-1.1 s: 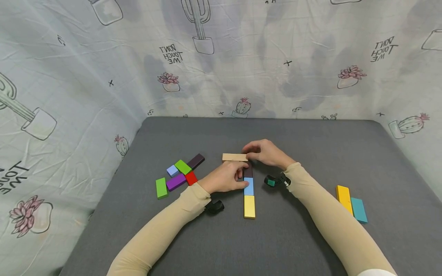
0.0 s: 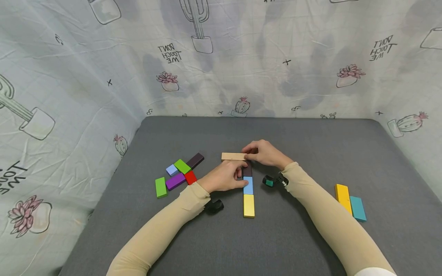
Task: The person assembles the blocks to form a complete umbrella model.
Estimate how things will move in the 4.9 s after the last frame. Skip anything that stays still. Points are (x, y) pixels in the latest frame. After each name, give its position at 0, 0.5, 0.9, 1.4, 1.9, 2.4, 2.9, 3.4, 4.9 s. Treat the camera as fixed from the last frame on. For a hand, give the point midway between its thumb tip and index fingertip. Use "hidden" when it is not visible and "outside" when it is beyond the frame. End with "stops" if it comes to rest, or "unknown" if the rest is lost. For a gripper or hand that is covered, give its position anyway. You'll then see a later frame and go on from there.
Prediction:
long orange-yellow block: (343, 197) (343, 197) (343, 197) (343, 197) (343, 197) (343, 197) (341, 202) (338, 197) (253, 156)
right hand: (241, 155) (241, 156) (242, 154) (281, 150) (327, 168) (338, 181) (338, 190) (333, 190) (249, 157)

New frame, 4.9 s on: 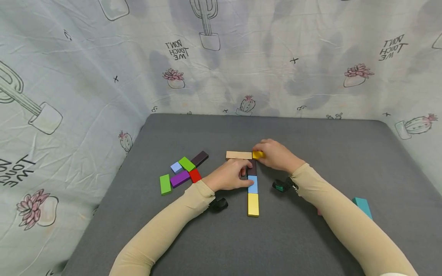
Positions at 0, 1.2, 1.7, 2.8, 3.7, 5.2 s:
right hand: (254, 156) (253, 158) (254, 158) (294, 177) (320, 203) (326, 218)

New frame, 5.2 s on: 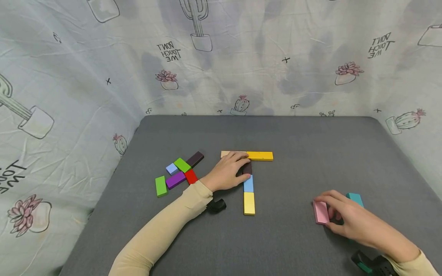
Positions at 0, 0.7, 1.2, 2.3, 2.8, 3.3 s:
pink block: (320, 212) (298, 169) (284, 152) (275, 150) stops
right hand: (320, 214) (299, 172) (284, 149) (274, 144) stops

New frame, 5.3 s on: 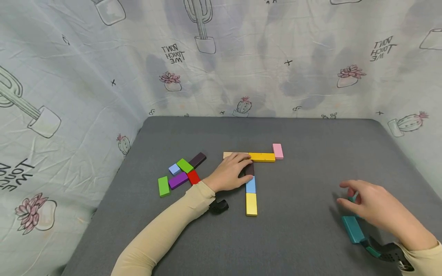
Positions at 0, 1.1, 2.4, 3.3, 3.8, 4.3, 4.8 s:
teal block: (354, 229) (342, 211) (289, 139) (268, 137) stops
right hand: (338, 196) (337, 210) (285, 139) (266, 136) (269, 138) stops

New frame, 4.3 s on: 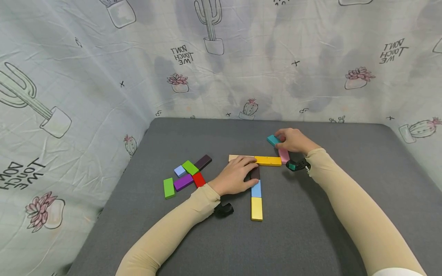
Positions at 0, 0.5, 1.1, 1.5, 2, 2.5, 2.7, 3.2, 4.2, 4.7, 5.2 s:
teal block: hidden hidden hidden hidden hidden (366, 214) (366, 214) (367, 208) (340, 181) (308, 150) (280, 135)
right hand: (274, 142) (274, 142) (274, 141) (274, 140) (289, 140) (319, 161) (334, 175) (362, 205) (336, 180) (307, 151) (280, 136)

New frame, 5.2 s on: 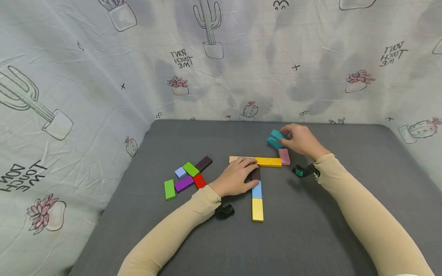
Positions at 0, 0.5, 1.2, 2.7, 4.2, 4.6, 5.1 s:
teal block: (279, 136) (262, 131) (260, 134) stops
right hand: (280, 137) (262, 131) (261, 135) (264, 136) (281, 137) (270, 138) (269, 139)

